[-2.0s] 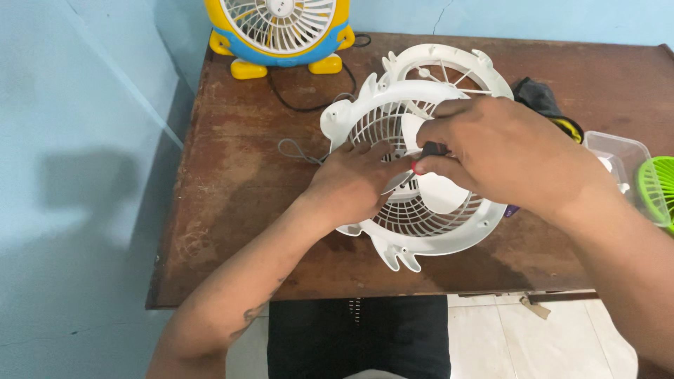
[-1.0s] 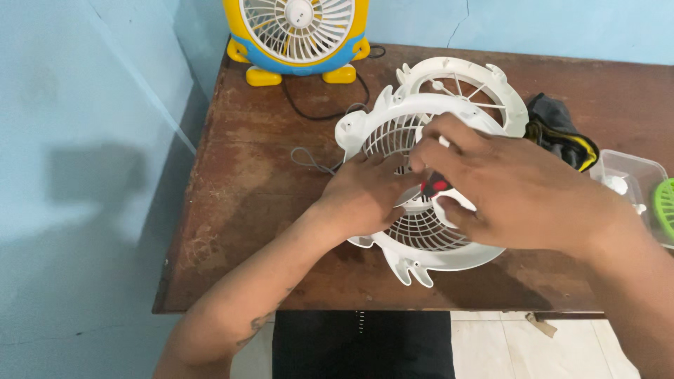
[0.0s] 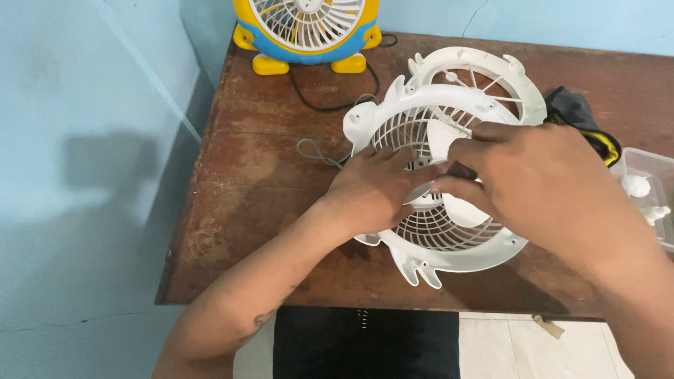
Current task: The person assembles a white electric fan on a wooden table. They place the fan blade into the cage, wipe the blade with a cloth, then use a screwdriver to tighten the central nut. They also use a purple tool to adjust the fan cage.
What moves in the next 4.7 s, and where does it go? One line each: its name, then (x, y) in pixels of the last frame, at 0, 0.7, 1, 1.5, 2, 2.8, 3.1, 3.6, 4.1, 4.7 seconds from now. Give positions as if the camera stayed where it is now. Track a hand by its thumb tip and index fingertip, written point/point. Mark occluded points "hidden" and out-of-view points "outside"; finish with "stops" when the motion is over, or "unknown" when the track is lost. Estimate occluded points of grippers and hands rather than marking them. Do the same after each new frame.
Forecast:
red and black screwdriver: (455, 173) (454, 175) (440, 193) (456, 174) (450, 175) (456, 179) (449, 190) (450, 182) (438, 184) (449, 182)
left hand: (409, 211)/(444, 166) (394, 200)/(450, 168) (397, 201)/(419, 180) (410, 208)/(448, 163) (410, 205)/(442, 165) (410, 208)/(436, 169) (410, 208)/(435, 173) (408, 205)/(435, 172) (405, 209)/(428, 170) (406, 208)/(437, 169)
right hand: (439, 190)/(462, 172) (444, 188)/(484, 172) (455, 215)/(432, 185) (453, 190)/(466, 145) (441, 191)/(464, 164) (439, 196)/(472, 170) (461, 207)/(445, 183) (456, 204)/(442, 165) (432, 183)/(460, 171) (467, 195)/(445, 175)

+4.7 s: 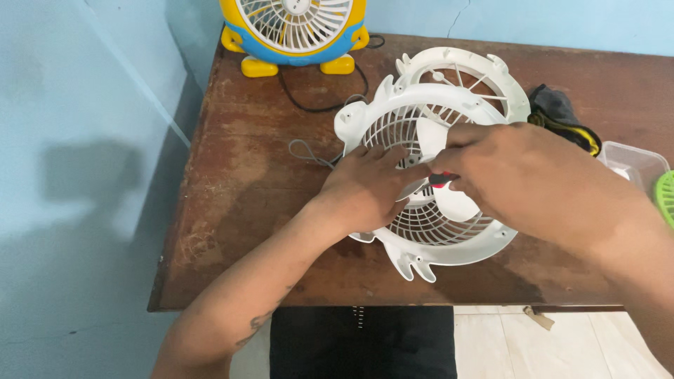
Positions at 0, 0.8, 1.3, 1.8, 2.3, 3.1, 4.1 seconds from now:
left hand: (400, 207)/(428, 168) (402, 205)/(422, 170) (406, 204)/(429, 172) (409, 205)/(432, 170) (435, 201)/(434, 163) (442, 191)/(438, 133) (445, 191)/(452, 137)
right hand: (458, 191)/(436, 172) (443, 184)/(442, 173) (463, 190)/(441, 174) (442, 181)/(455, 169) (446, 191)/(428, 171) (449, 189)/(430, 167) (428, 157)/(449, 150)

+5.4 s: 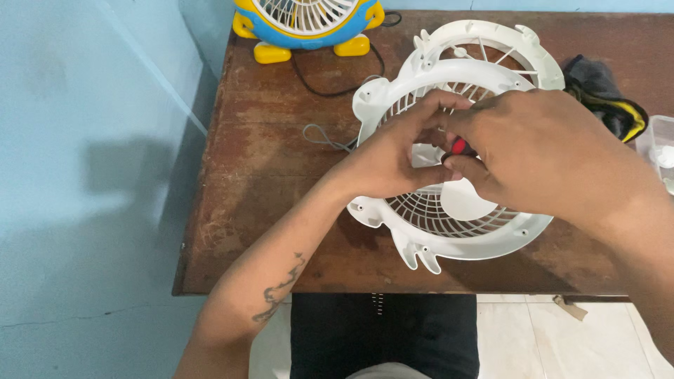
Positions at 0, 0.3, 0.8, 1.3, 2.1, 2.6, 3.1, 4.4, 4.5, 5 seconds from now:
red and black screwdriver: (458, 148) (458, 162) (451, 167) (461, 157) (463, 153) (459, 156) (460, 147) (443, 156) (443, 154) (461, 156)
left hand: (454, 179)/(467, 104) (456, 184)/(468, 117) (455, 189)/(463, 128) (458, 179)/(461, 139) (459, 175)/(460, 109) (452, 187)/(468, 116) (458, 177)/(451, 130) (447, 175)/(457, 156) (447, 175)/(464, 150) (449, 179)/(461, 129)
right hand: (459, 168)/(453, 139) (457, 158)/(469, 139) (464, 185)/(442, 156) (465, 174)/(452, 142) (471, 175)/(451, 145) (456, 173)/(443, 140) (449, 175)/(438, 144) (450, 168)/(455, 144) (448, 166)/(461, 149) (468, 176)/(449, 152)

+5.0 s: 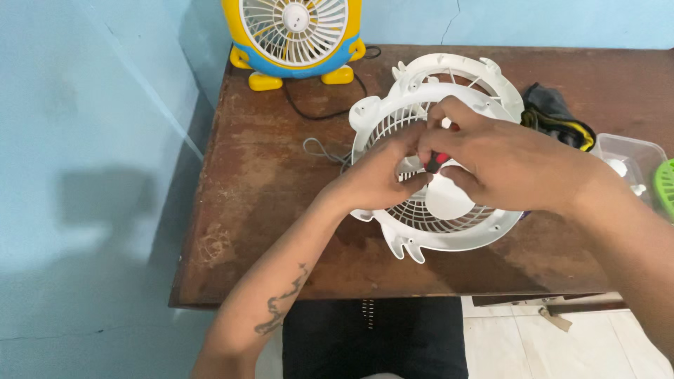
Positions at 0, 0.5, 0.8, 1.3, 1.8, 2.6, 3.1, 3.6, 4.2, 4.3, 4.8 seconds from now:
red and black screwdriver: (437, 160) (444, 155) (441, 145) (426, 156) (451, 154) (450, 142) (458, 143) (451, 144) (454, 145) (453, 145) (438, 161)
white fan cage with blade: (441, 167) (442, 166) (441, 161) (441, 163) (445, 156) (447, 156) (446, 145) (445, 137) stops
left hand: (429, 183)/(437, 138) (444, 175)/(437, 161) (442, 167)/(438, 156) (435, 174)/(426, 150) (449, 183)/(431, 166) (445, 169)/(448, 150) (448, 176)/(436, 151) (436, 167)/(440, 138) (434, 169)/(446, 138) (435, 169)/(446, 141) (441, 178)/(457, 157)
right hand: (443, 177)/(427, 157) (443, 171)/(423, 152) (439, 160)/(427, 146) (430, 173)/(407, 149) (452, 175)/(436, 154) (436, 161)/(438, 138) (447, 167)/(440, 143) (436, 161)/(437, 139) (436, 159)/(443, 136) (434, 159)/(443, 137) (466, 188)/(443, 152)

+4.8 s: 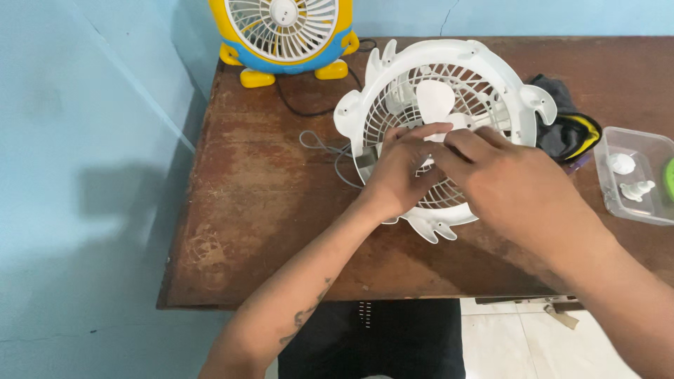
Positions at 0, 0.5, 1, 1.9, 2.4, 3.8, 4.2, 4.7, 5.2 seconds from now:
red and black screwdriver: (434, 158) (433, 152) (432, 147) (477, 109) (456, 107) (455, 98) (455, 92) (460, 94) (451, 91)
white fan cage with blade: (443, 134) (440, 127) (444, 128) (460, 154) (442, 162) (447, 154) (446, 159) (444, 153) (447, 151)
left hand: (439, 175)/(455, 153) (421, 168)/(432, 113) (407, 162)/(428, 114) (419, 177)/(407, 116) (413, 150)/(439, 119) (445, 134)/(454, 63) (440, 123)/(445, 74) (451, 134)/(452, 73) (452, 134)/(445, 56)
right hand: (463, 187)/(439, 149) (464, 162)/(442, 147) (442, 149)/(445, 138) (473, 129)/(468, 95) (452, 129)/(452, 97) (450, 112)/(448, 83) (461, 110)/(445, 75) (450, 105)/(459, 83) (445, 104)/(457, 72)

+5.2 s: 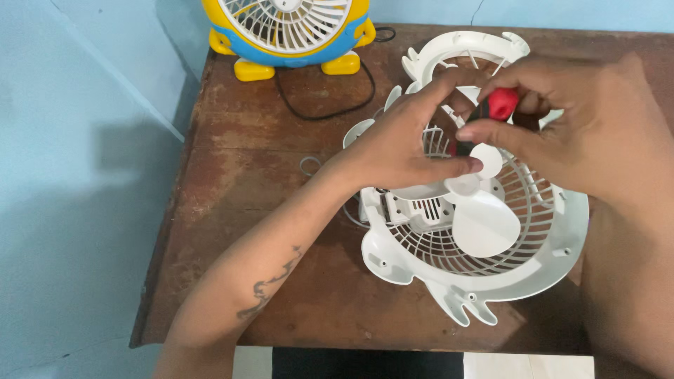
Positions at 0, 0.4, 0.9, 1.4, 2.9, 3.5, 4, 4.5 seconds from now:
red and black screwdriver: (483, 119) (492, 121) (487, 115) (479, 117) (479, 128) (468, 116) (485, 110) (481, 119)
left hand: (479, 170)/(479, 74) (466, 162)/(472, 89) (473, 172)/(484, 90) (471, 171)/(476, 85) (463, 164)/(484, 65) (451, 161)/(463, 76) (472, 159)/(476, 71) (467, 160)/(471, 67)
right hand: (474, 135)/(493, 96) (475, 155)/(469, 87) (460, 137)/(494, 99) (477, 130)/(482, 94) (505, 155)/(465, 102) (462, 133)/(465, 91) (472, 113)/(504, 82) (476, 136)/(475, 101)

